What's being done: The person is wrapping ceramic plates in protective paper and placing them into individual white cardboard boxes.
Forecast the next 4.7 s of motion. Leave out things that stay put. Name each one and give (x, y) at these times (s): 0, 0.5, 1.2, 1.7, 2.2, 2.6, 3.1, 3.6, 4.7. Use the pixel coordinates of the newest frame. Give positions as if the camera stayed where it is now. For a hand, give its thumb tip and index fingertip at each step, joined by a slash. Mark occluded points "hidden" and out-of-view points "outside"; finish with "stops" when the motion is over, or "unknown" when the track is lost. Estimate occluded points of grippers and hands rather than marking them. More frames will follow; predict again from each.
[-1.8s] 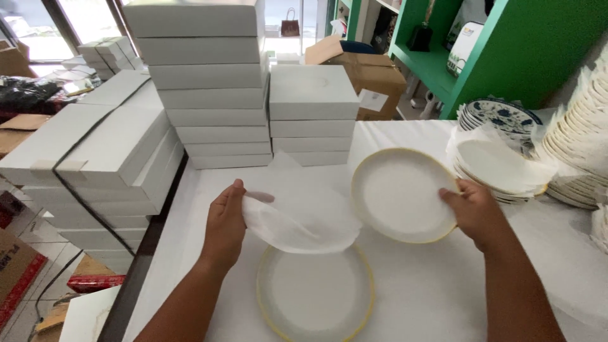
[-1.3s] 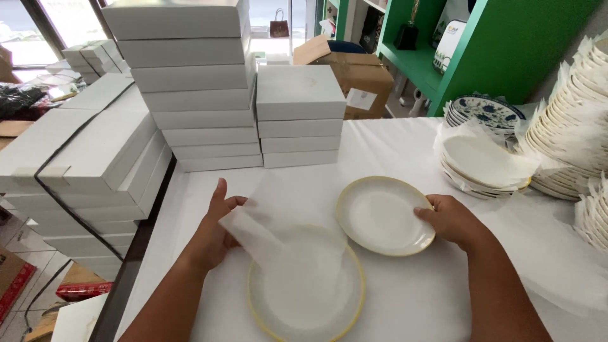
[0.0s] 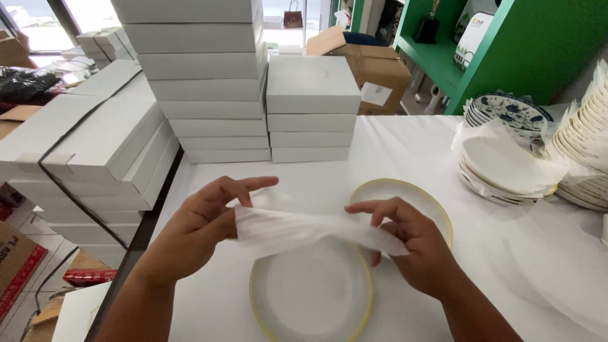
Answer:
yellow-rimmed white plate: (401, 217) (401, 217) (401, 217) (401, 217) (401, 217) (401, 217) (401, 217) (399, 222) (311, 259)
thin white wrapping sheet: (318, 233) (310, 269) (308, 283) (314, 290) (314, 290) (309, 284) (312, 288) (314, 289) (314, 329)
left hand: (240, 211)/(243, 216) (251, 291)/(259, 285) (246, 246)/(265, 220) (255, 222)/(260, 220) (262, 258)/(262, 227) (261, 239)/(251, 251) (262, 237)/(251, 249) (263, 234)/(265, 245) (258, 240)/(269, 242)
right hand: (373, 238)/(380, 235) (374, 298)/(386, 284) (366, 254)/(353, 259) (422, 199)/(449, 193) (387, 205)/(406, 188) (290, 327)/(294, 331) outside (432, 220)/(439, 218) (362, 233)/(344, 236)

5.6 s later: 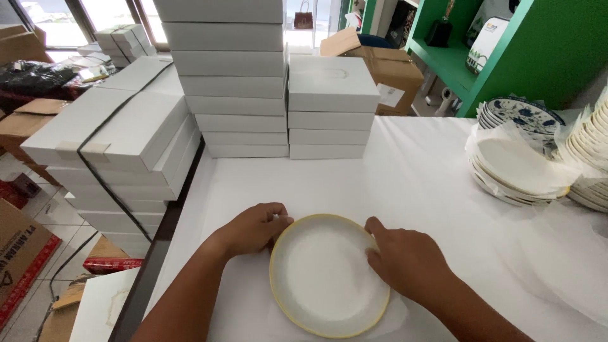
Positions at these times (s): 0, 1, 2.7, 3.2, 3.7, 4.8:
yellow-rimmed white plate: (330, 275) (370, 271) hidden hidden (380, 243) (376, 283)
thin white wrapping sheet: (395, 314) (439, 297) hidden hidden hidden hidden
white cardboard box with gold emblem: (103, 306) (103, 306) (91, 333) (125, 321) outside (343, 184)
left hand: (291, 217)/(281, 234) (319, 266)/(302, 277) outside (107, 341)/outside outside (323, 217)/(232, 163)
right hand: (372, 251)/(375, 237) (402, 241)/(391, 254) unknown

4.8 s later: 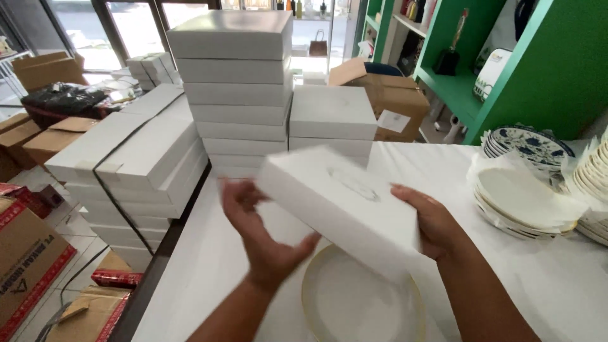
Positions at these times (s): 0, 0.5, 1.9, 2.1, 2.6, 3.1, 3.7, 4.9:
white cardboard box with gold emblem: (342, 204) (344, 209) (337, 215) (340, 214) (338, 215) (346, 217) (338, 215) (332, 206)
left hand: (314, 234)/(234, 181) (319, 225)/(294, 197) (324, 240)/(301, 200) (321, 235)/(298, 197) (294, 206)/(301, 203) (309, 223)/(312, 215) (293, 200)/(289, 229) (295, 223)/(270, 198)
right hand: (394, 191)/(383, 186) (446, 195)/(395, 164) (347, 238)/(351, 213) (353, 237)/(350, 213) (352, 244)/(370, 203) (378, 215)/(376, 209) (373, 209)/(384, 187) (397, 198)/(385, 195)

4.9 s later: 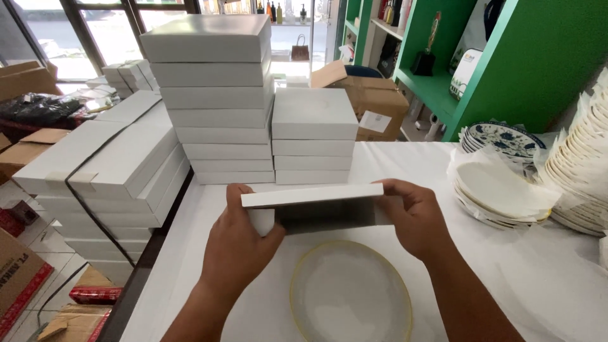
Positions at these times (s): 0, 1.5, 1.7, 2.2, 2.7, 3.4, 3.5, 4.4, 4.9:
yellow-rimmed white plate: (351, 298) (352, 300) (361, 300) (380, 300) (437, 301) (468, 305) (464, 305) hidden hidden
thin white wrapping sheet: hidden hidden (434, 311) outside outside hidden hidden hidden hidden
white cardboard box with gold emblem: (315, 207) (335, 211) (332, 208) (334, 212) (347, 223) (373, 262) (364, 264) (379, 275) (381, 274)
left hand: (279, 226)/(252, 202) (309, 252)/(325, 230) (305, 250)/(320, 227) (309, 255)/(323, 237) (336, 296)/(354, 278) outside outside/(410, 335) (336, 254)/(329, 227) (336, 255)/(320, 220)
right hand: (379, 196)/(367, 194) (390, 337)/outside (415, 319)/(408, 326) (422, 318)/(418, 316) (486, 325)/(481, 324) (475, 308)/(470, 310) (470, 309)/(464, 313) (446, 315)/(430, 282) (447, 315)/(427, 299)

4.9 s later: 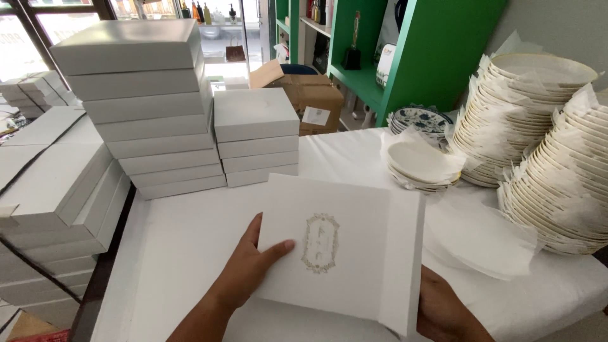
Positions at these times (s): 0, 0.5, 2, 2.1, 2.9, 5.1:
white cardboard box with gold emblem: (334, 249) (321, 259) (277, 213) (277, 215) (286, 229) (299, 287)
left hand: (291, 239)/(273, 212) (273, 245)/(292, 236) (220, 231)/(227, 208) (219, 232)/(228, 214) (223, 259)/(218, 234) (277, 336)/(268, 297)
right hand: (392, 271)/(375, 263) (366, 202)/(359, 188) (326, 210)/(322, 190) (336, 205)/(326, 194) (347, 220)/(346, 210) (400, 267)/(369, 262)

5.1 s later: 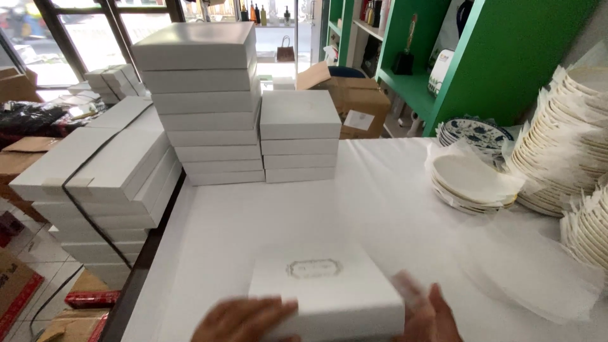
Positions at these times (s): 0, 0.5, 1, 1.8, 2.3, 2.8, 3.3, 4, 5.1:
white cardboard box with gold emblem: (323, 287) (315, 305) (324, 303) (301, 89) (293, 95) stops
white plate with paper liner: (472, 178) (472, 178) (472, 178) (472, 178) (472, 178) (472, 178) (472, 178) (463, 171) (474, 157)
left hand: (296, 331)/(292, 291) (251, 320)/(249, 325) unknown
right hand: (433, 286)/(399, 275) outside/(369, 305) (398, 319)/(392, 302) (327, 94)/(333, 92) (318, 81)/(342, 110) (311, 106)/(321, 88) (311, 124)/(342, 83) (459, 200)/(463, 198) (490, 153)/(498, 161)

